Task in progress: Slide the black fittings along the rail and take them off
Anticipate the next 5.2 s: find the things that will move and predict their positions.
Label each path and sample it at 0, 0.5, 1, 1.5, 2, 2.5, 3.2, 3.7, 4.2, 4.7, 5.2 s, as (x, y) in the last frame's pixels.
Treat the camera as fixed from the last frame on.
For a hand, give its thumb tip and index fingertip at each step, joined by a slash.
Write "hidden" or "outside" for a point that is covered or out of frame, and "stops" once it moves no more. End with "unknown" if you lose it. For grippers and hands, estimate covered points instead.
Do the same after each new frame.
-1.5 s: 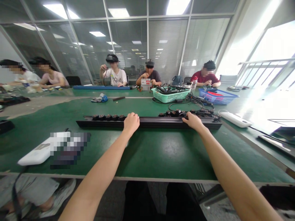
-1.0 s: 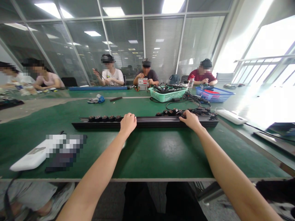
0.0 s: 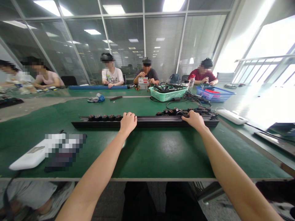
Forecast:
small black fitting: (187, 115) (188, 115) (190, 115) (191, 115) (192, 114) (193, 114) (194, 114) stops
right hand: (183, 117)/(188, 117) (185, 117)/(190, 116) (186, 117)/(192, 116) (188, 117)/(193, 117) (188, 117)/(193, 116) (190, 117)/(194, 116) (191, 117)/(195, 116) stops

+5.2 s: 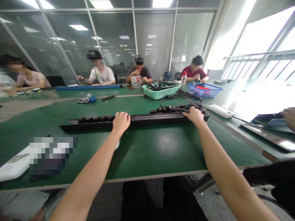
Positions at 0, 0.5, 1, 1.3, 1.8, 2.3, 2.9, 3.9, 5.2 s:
small black fitting: (188, 111) (189, 111) (190, 111) (190, 110) (190, 111) (191, 112) (191, 111) (193, 113) (195, 113)
left hand: (129, 116)/(129, 117) (129, 116)/(129, 117) (129, 116)/(128, 117) (129, 116)/(128, 117) (128, 116)/(128, 117) (128, 116)/(128, 117) (126, 116)/(128, 118) (123, 120)/(126, 119) (124, 119)/(124, 118)
right hand: (183, 113)/(189, 112) (184, 113)/(191, 111) (186, 113)/(192, 111) (186, 113)/(192, 112) (186, 113)/(192, 111) (187, 113)/(192, 112) (187, 113)/(192, 111) (188, 115)/(195, 113) (190, 116)/(196, 113)

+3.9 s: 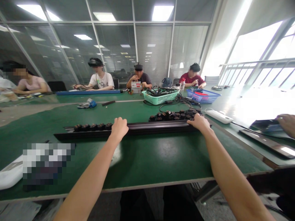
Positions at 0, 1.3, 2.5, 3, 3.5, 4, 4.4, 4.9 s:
small black fitting: (193, 118) (194, 119) (196, 119) (197, 119) (198, 119) stops
left hand: (123, 125)/(126, 125) (124, 124)/(124, 124) (124, 125)/(117, 124) stops
right hand: (187, 121)/(194, 118) (190, 122)/(196, 119) (191, 122)/(198, 118) (192, 122)/(199, 118) (193, 121)/(201, 118) (193, 121)/(200, 118) stops

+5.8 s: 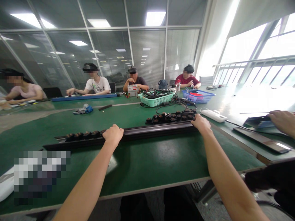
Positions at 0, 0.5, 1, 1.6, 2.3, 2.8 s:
right hand: (191, 121)/(195, 119) (191, 121)/(195, 119) (192, 121)/(197, 118) (194, 121)/(199, 118) (194, 120)/(203, 119) (197, 119)/(205, 118)

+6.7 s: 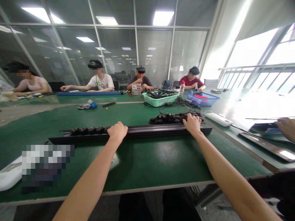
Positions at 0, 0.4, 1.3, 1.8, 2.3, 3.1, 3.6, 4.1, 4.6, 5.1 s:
long black rail: (136, 131) (135, 132) (135, 133) (136, 133) (138, 133) (142, 133) stops
left hand: (124, 126)/(120, 127) (125, 126)/(120, 127) (124, 123)/(119, 130) (107, 125)/(104, 124) (113, 126)/(108, 127) (113, 130)/(108, 128) stops
right hand: (184, 119)/(187, 117) (186, 119)/(188, 122) (153, 130)/(153, 130) (120, 131)/(122, 128) (118, 130)/(123, 128) (118, 131)/(122, 130) (118, 131)/(123, 130) (119, 131)/(123, 130) (120, 130)/(125, 130) (122, 130)/(126, 130)

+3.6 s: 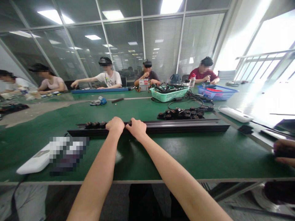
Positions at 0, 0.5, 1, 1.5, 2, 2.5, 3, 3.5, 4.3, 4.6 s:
small black fitting: (130, 123) (130, 123) (132, 123) (133, 122) (133, 123) (134, 122) stops
right hand: (127, 125)/(131, 124) (128, 125)/(132, 124) (128, 124)/(133, 124) (130, 124)/(134, 124) (131, 124)/(136, 123) (131, 124)/(137, 121) (132, 125)/(137, 121) (132, 124)/(136, 123) (134, 124)/(138, 123) (135, 124)/(139, 122)

